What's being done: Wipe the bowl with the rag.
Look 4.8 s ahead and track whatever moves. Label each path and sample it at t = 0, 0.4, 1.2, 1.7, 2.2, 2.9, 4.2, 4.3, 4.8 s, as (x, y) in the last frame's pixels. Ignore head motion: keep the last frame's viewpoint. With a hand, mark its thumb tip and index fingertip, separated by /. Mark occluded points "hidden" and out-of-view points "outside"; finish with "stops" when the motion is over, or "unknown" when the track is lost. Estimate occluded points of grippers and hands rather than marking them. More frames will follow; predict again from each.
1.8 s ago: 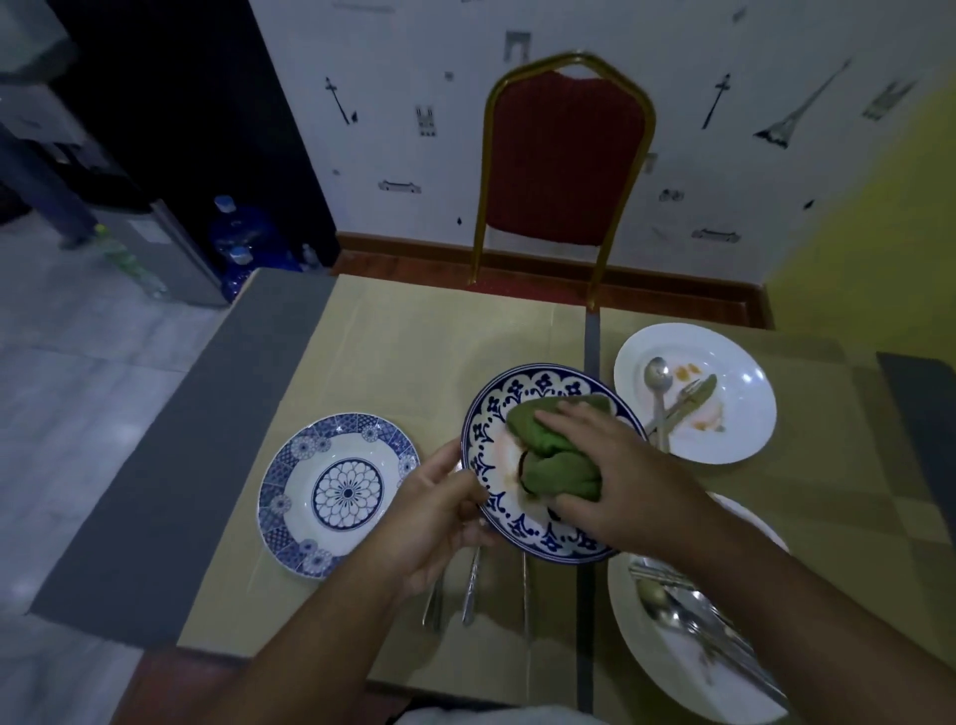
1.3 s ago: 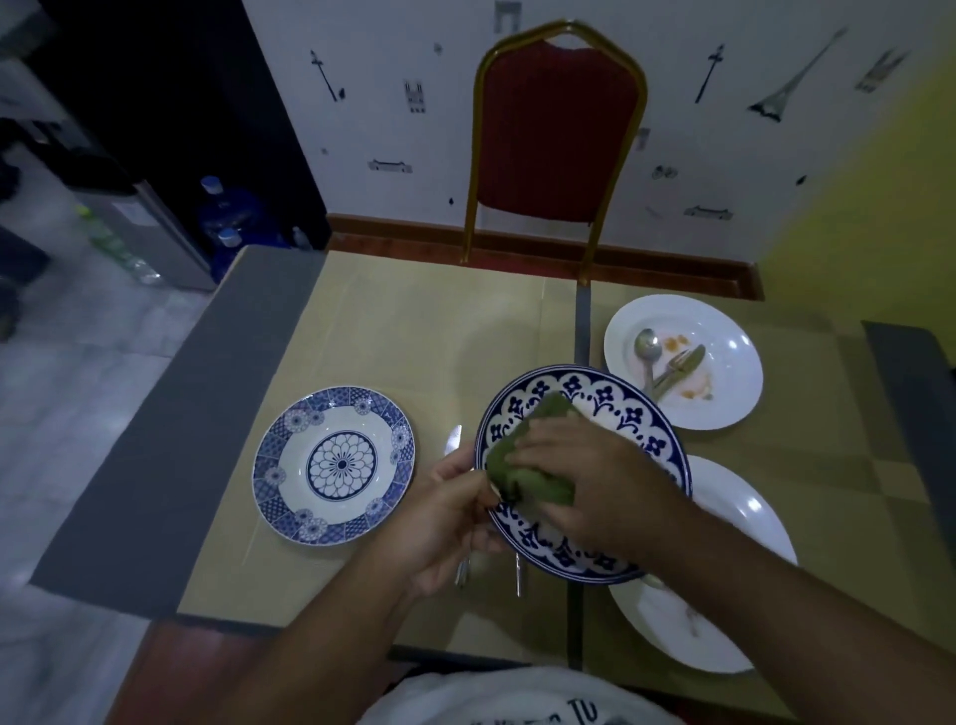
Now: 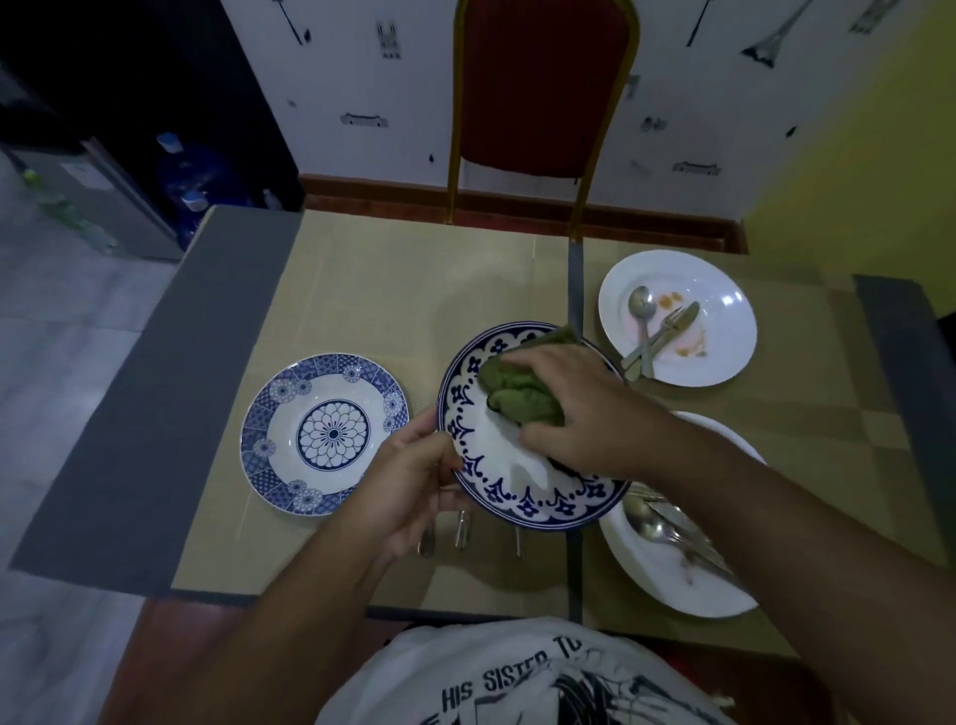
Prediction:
white bowl with navy ornamental rim: (538, 426) (549, 431) (531, 412) (542, 428) (542, 405) (581, 435) (355, 272) (354, 272) (363, 283)
green rag: (523, 386) (519, 435) (531, 428) (535, 485) (554, 428) (536, 437) (385, 266) (385, 267) (385, 275)
left hand: (464, 464)/(489, 414) (477, 468)/(502, 422) (466, 455)/(485, 401) (468, 467)/(493, 417) (473, 450)/(494, 400) (524, 493)/(535, 431) (295, 290)/(294, 262) (298, 292)/(295, 263) (255, 248)/(285, 271)
right hand: (513, 421)/(501, 358) (518, 489)/(507, 393) (538, 480)/(530, 378) (558, 523)/(508, 464) (564, 475)/(547, 394) (554, 471)/(521, 403) (395, 295)/(380, 241) (395, 295)/(379, 243) (393, 301)/(380, 252)

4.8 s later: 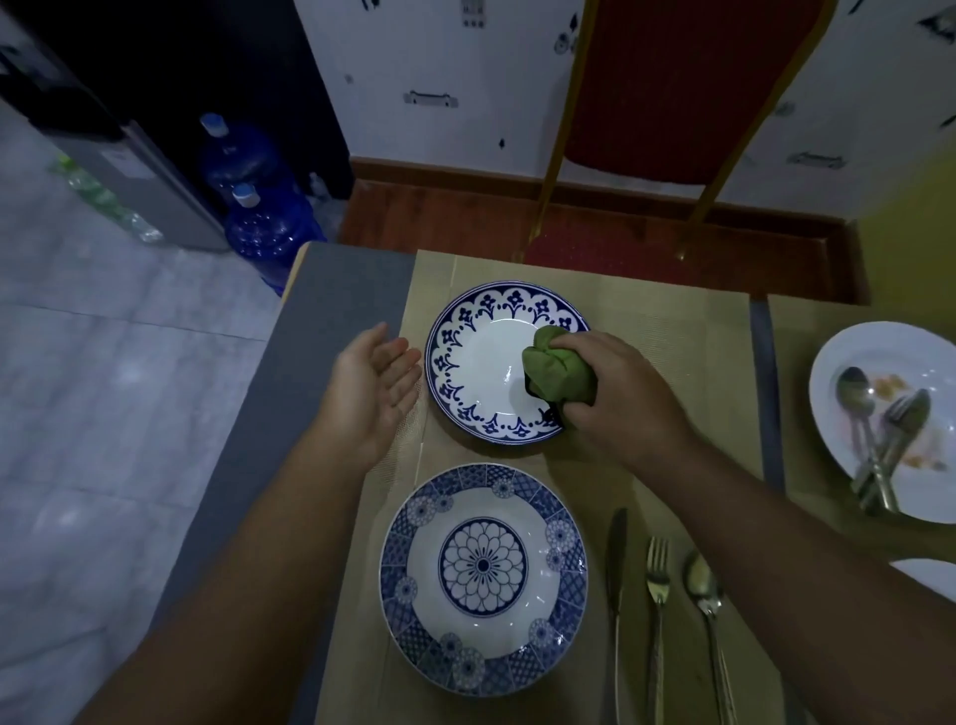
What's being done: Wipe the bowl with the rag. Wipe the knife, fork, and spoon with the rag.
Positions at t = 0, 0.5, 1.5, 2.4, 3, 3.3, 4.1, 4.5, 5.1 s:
green rag: (557, 371) (727, 453) outside outside outside outside outside outside outside
left hand: (388, 331)/(410, 344) (518, 404)/(578, 422) (909, 636)/(938, 644) (912, 630)/(916, 606) outside outside outside outside outside
right hand: (567, 406)/(552, 340) (728, 497)/(728, 412) outside outside outside outside outside outside outside

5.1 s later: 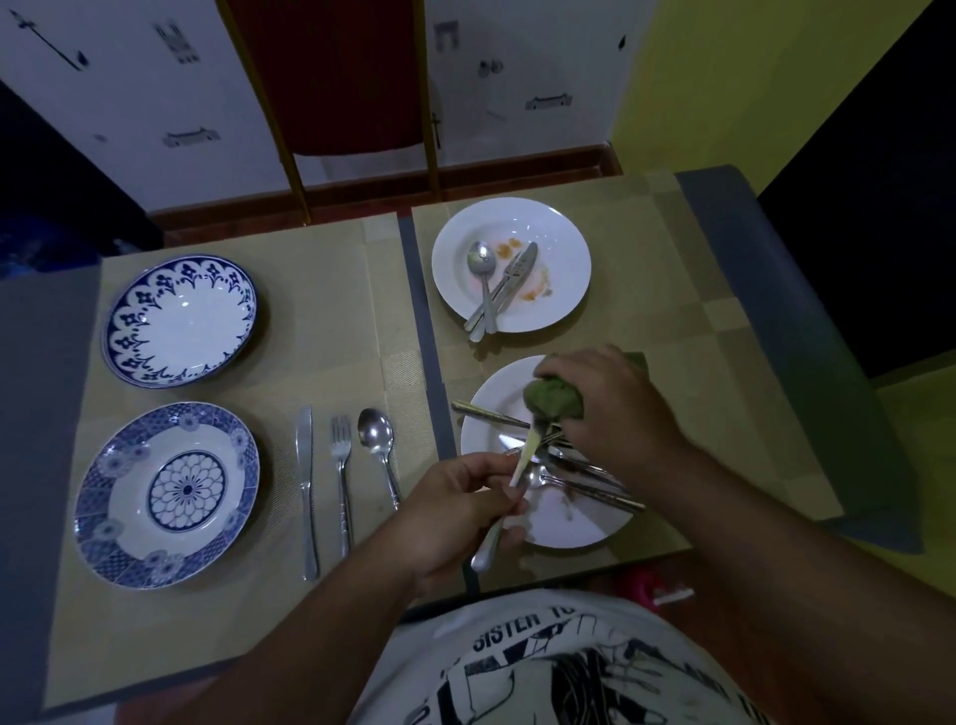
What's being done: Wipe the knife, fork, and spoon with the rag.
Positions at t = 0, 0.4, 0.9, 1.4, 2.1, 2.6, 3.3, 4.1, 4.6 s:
green rag: (556, 396) (549, 398) (550, 404) (557, 415) (554, 395) (541, 397) (396, 382) (340, 335) (352, 344)
steel table knife: (521, 466) (507, 457) (526, 476) (497, 453) (506, 398) (492, 461) (351, 394) (324, 343) (306, 331)
left hand: (515, 494)/(530, 476) (510, 469)/(518, 453) (524, 499)/(539, 478) (507, 458)/(519, 461) (490, 399)/(523, 399) (484, 434)/(452, 414) (348, 371)/(348, 359) (314, 327)/(314, 318) (314, 371)/(320, 347)
right hand: (574, 416)/(539, 371) (567, 429)/(551, 388) (565, 427)/(536, 391) (575, 442)/(548, 394) (564, 423)/(542, 372) (554, 423)/(529, 373) (413, 403)/(377, 360) (350, 354)/(323, 319) (366, 362)/(337, 330)

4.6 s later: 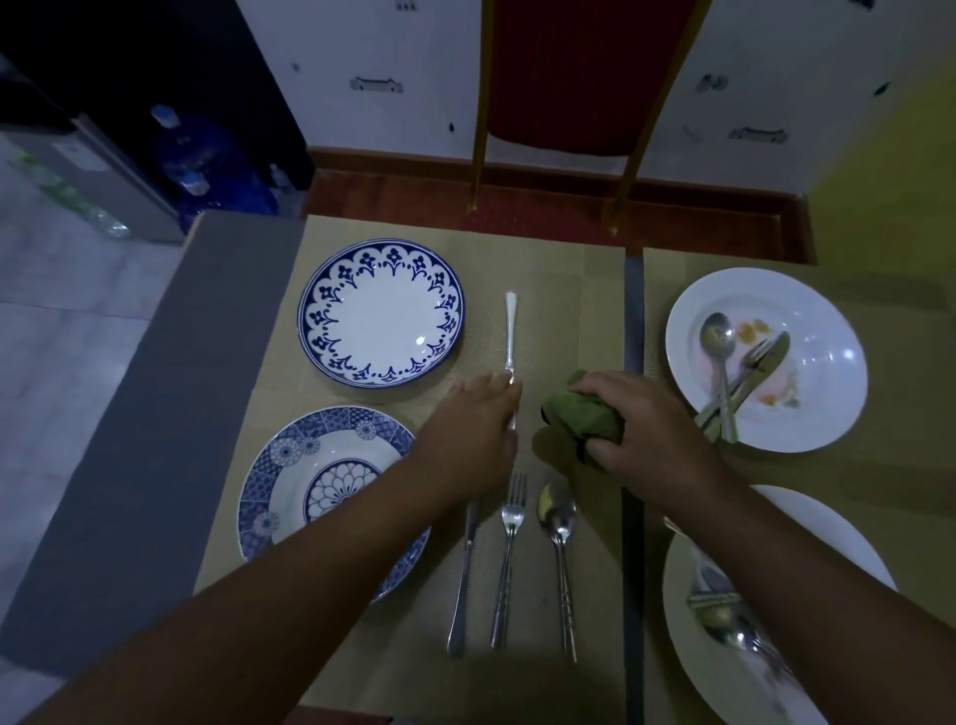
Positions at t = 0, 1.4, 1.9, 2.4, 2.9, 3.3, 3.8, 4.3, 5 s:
green rag: (581, 416) (614, 445) (871, 624) (939, 661) (919, 649) (836, 626) (837, 612) (847, 610) (817, 621)
steel fork: (773, 590) (773, 590) (773, 590) (769, 586) (749, 576) (818, 681) (781, 685) (766, 674) (767, 684)
left hand: (515, 423)/(522, 392) (525, 470)/(530, 392) (699, 614)/(706, 518) (737, 568)/(739, 538) (715, 574)/(717, 558) (796, 658)/(838, 682) (778, 658)/(795, 654) (759, 653)/(778, 648) (761, 676)/(787, 660)
right hand: (590, 441)/(569, 394) (625, 476)/(605, 420) (870, 672)/(873, 558) (942, 713)/(940, 611) (913, 689)/(919, 611) (829, 671)/(840, 594) (833, 644)/(846, 565) (845, 643)/(838, 571) (818, 668)/(811, 572)

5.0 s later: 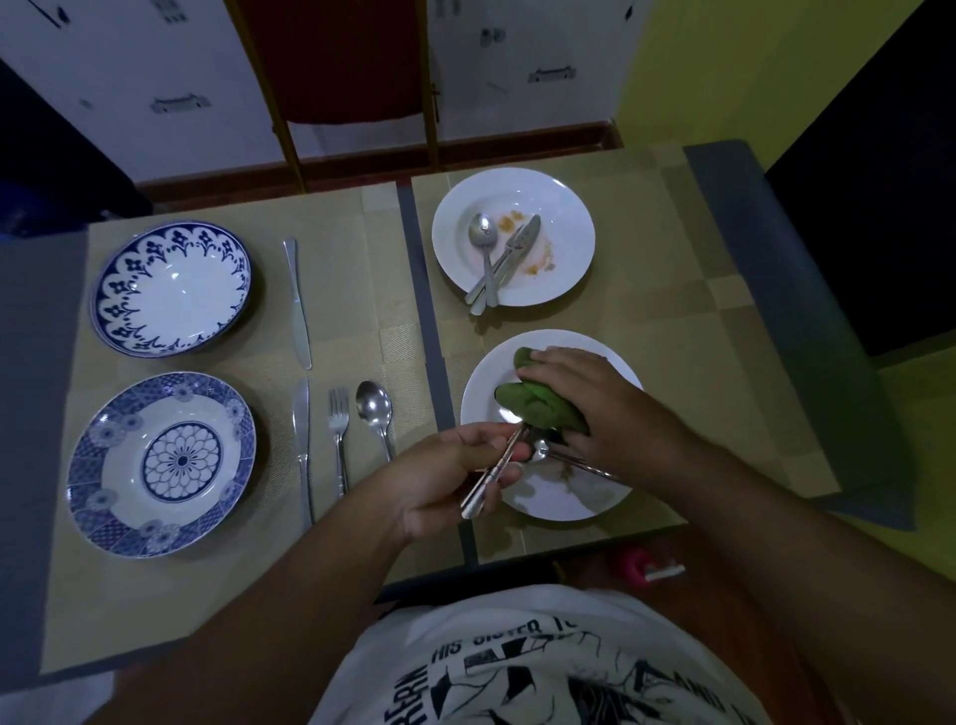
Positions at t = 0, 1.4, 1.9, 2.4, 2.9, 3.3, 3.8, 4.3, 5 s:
green rag: (538, 401) (551, 377) (534, 416) (541, 382) (532, 391) (521, 391) (510, 398) (491, 404) (414, 328)
steel fork: (505, 454) (481, 453) (499, 460) (494, 462) (473, 426) (456, 397) (432, 399) (437, 418) (346, 314)
left hand: (509, 455)/(529, 438) (490, 446)/(511, 441) (505, 461)/(515, 444) (499, 453)/(510, 454) (455, 379)/(479, 385) (457, 396)/(467, 378) (425, 388)/(450, 385) (431, 411)/(433, 396) (342, 302)/(342, 295)
right hand: (551, 435)/(521, 365) (582, 402)/(544, 349) (564, 444)/(521, 391) (570, 407)/(531, 356) (547, 418)/(520, 364) (541, 415)/(506, 363) (528, 422)/(493, 370) (517, 426)/(473, 377) (439, 346)/(400, 303)

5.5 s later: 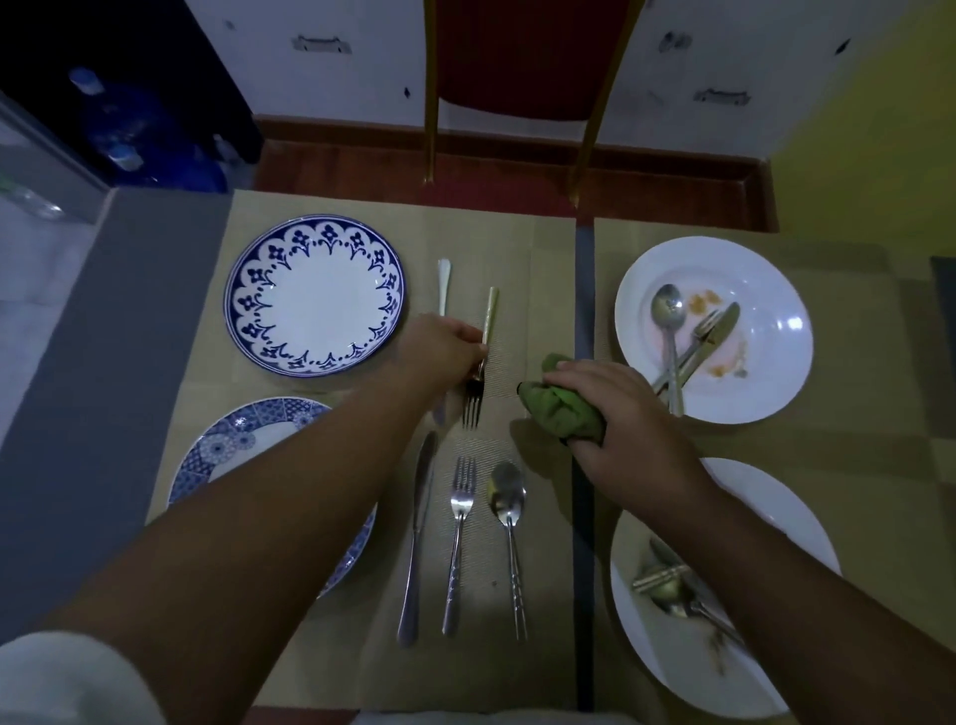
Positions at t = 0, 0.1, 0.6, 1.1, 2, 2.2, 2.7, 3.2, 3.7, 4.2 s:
green rag: (562, 407) (560, 403) (558, 414) (560, 408) (774, 561) (841, 605) (871, 637) (812, 609) (727, 571) (743, 551)
steel spoon: (675, 573) (675, 573) (675, 573) (675, 573) (675, 573) (704, 562) (701, 550) (722, 614) (668, 616) (672, 603)
left hand: (484, 346)/(481, 338) (481, 337)/(482, 339) (479, 387)/(492, 340) (490, 417)/(500, 332) (647, 570)/(639, 485) (685, 598)/(679, 557) (685, 582)/(680, 562) (752, 674)/(764, 652) (690, 657)/(709, 641) (693, 658)/(727, 649)
right hand: (573, 435)/(548, 374) (574, 432)/(547, 370) (570, 440)/(544, 381) (570, 435)/(549, 375) (793, 601)/(764, 522) (860, 651)/(831, 567) (888, 683)/(867, 601) (823, 655)/(803, 571) (737, 622)/(716, 550) (768, 592)/(743, 538)

